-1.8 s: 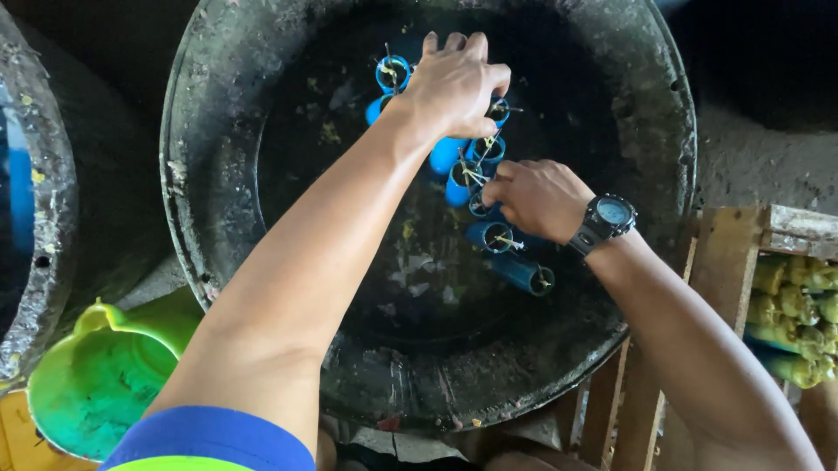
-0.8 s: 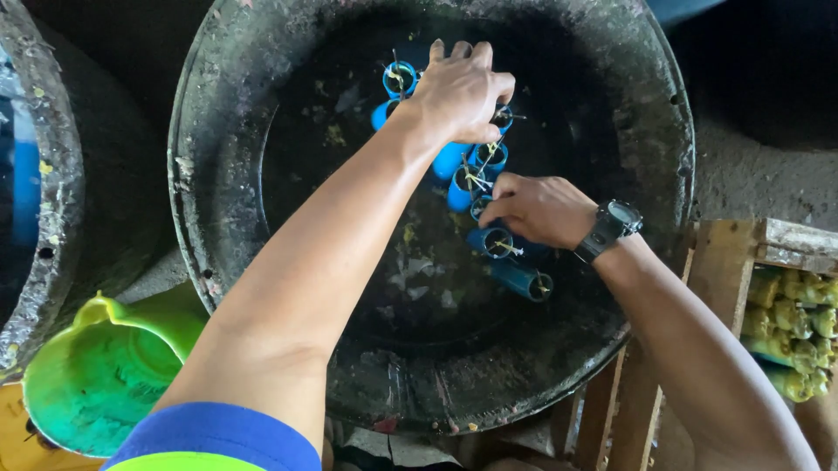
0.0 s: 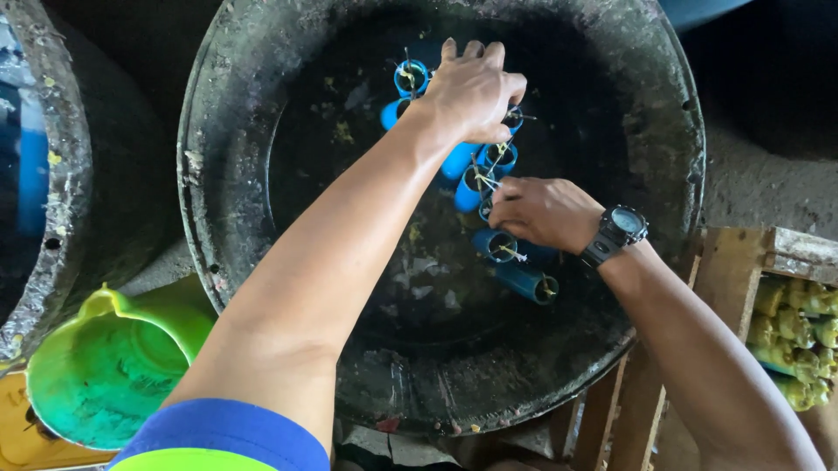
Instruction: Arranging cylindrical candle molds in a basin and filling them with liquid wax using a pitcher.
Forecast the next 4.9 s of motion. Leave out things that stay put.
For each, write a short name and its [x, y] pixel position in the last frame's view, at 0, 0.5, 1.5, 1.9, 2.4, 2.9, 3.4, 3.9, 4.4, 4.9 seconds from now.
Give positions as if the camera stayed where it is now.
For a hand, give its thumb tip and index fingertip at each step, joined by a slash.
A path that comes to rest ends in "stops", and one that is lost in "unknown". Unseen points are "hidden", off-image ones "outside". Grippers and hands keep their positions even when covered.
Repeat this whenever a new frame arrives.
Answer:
blue cylindrical candle mold with wick: [487, 212] [487, 213] [487, 209] [486, 212] [488, 208] [511, 209] [528, 218] [535, 221] [528, 219] [526, 217]
right hand: [503, 227]/[494, 225] [506, 224]/[497, 227] [509, 220]/[498, 205] [509, 209]/[504, 212] [513, 208]/[506, 207] [534, 215]/[527, 207] [545, 236]/[543, 224] [542, 236]/[536, 192] [532, 233]/[516, 198] [518, 223]/[520, 176]

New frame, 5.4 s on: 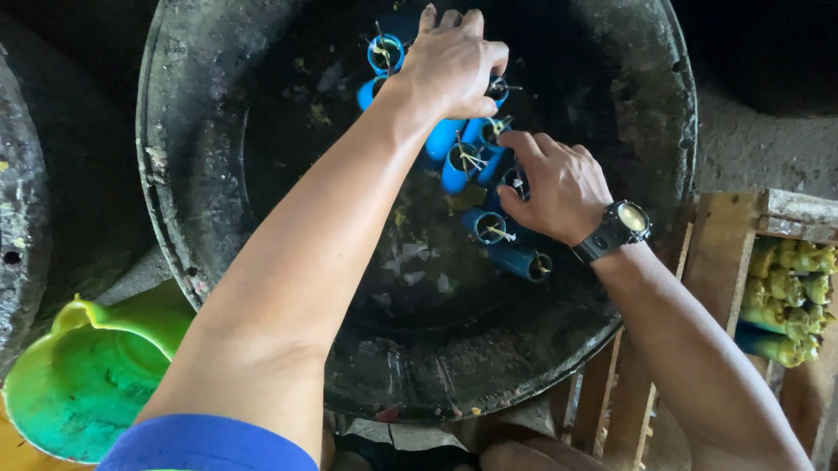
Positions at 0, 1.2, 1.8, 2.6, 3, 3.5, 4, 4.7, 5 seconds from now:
blue cylindrical candle mold with wick: [492, 144] [501, 159] [505, 163] [506, 170] [508, 173] [509, 178] [509, 179] [506, 174] [504, 171]
left hand: [492, 106]/[498, 67] [493, 104]/[499, 64] [495, 107]/[502, 69] [499, 122]/[504, 79] stops
right hand: [501, 189]/[503, 137] [506, 193]/[512, 159] [513, 203]/[519, 165] [516, 209]/[523, 174] [517, 212]/[524, 179] [518, 218]/[523, 189] [517, 225]/[527, 193] [515, 216]/[521, 185] [514, 210]/[521, 178]

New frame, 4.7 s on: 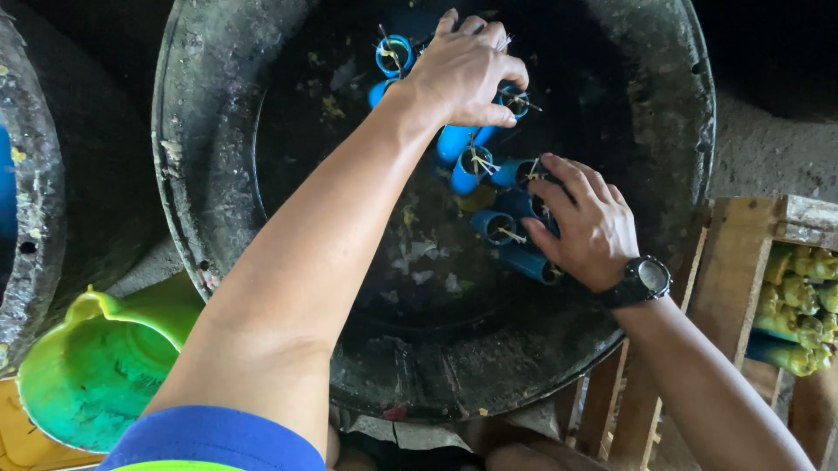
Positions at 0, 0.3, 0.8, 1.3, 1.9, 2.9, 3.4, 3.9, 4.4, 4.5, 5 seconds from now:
blue cylindrical candle mold with wick: hidden hidden hidden hidden [544, 225] [557, 228] stops
right hand: [527, 217]/[533, 185] [525, 211]/[533, 179] [524, 212]/[534, 175] [523, 215]/[524, 177] [573, 198]/[580, 154] [553, 235]/[571, 206] [558, 239]/[581, 218] [560, 237]/[574, 223] [575, 256]/[576, 218] stops

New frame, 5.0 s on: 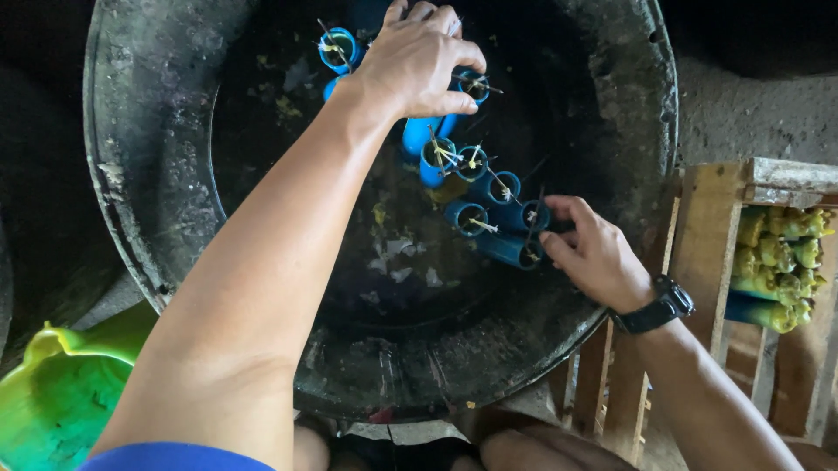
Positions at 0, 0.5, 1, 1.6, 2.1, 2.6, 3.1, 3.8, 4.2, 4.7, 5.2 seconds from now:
blue cylindrical candle mold with wick: [470, 165] [470, 165] [470, 165] [470, 165] [467, 164] [465, 157] [475, 153] [474, 151] stops
right hand: [545, 238]/[546, 202] [528, 229]/[546, 198] [549, 227]/[561, 189] [532, 186]/[532, 141] [457, 186]/[466, 136] [472, 173]/[463, 131] [477, 164]/[472, 122] [486, 163]/[472, 124] [489, 162]/[476, 123] [482, 162]/[481, 119] [479, 160]/[480, 115]

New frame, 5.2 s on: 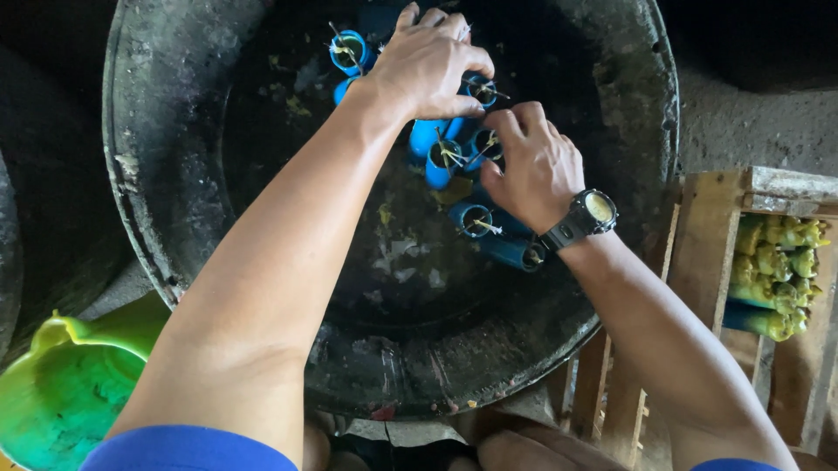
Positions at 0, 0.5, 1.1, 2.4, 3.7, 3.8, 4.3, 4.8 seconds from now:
blue cylindrical candle mold with wick: [482, 148] [488, 144] [487, 141] [490, 144] [498, 140] stops
blue cylindrical candle mold with wick: [443, 164] [443, 164] [443, 164] [443, 164] [455, 171] [455, 172] [464, 179] [470, 177]
left hand: [484, 109]/[490, 68] [482, 110]/[491, 66] [477, 108]/[492, 67] [497, 67]/[483, 53] [438, 158]/[451, 146] [439, 159]/[451, 148] [461, 192]/[462, 149] [465, 191]/[473, 142]

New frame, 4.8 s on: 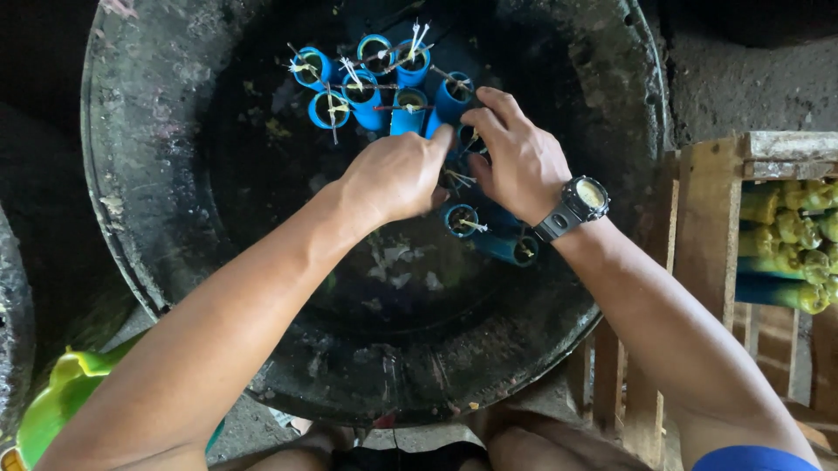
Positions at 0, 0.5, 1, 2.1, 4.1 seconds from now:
left hand: [443, 194]/[446, 144] [436, 189]/[453, 136] [434, 186]/[457, 132] [445, 195]/[462, 135] outside

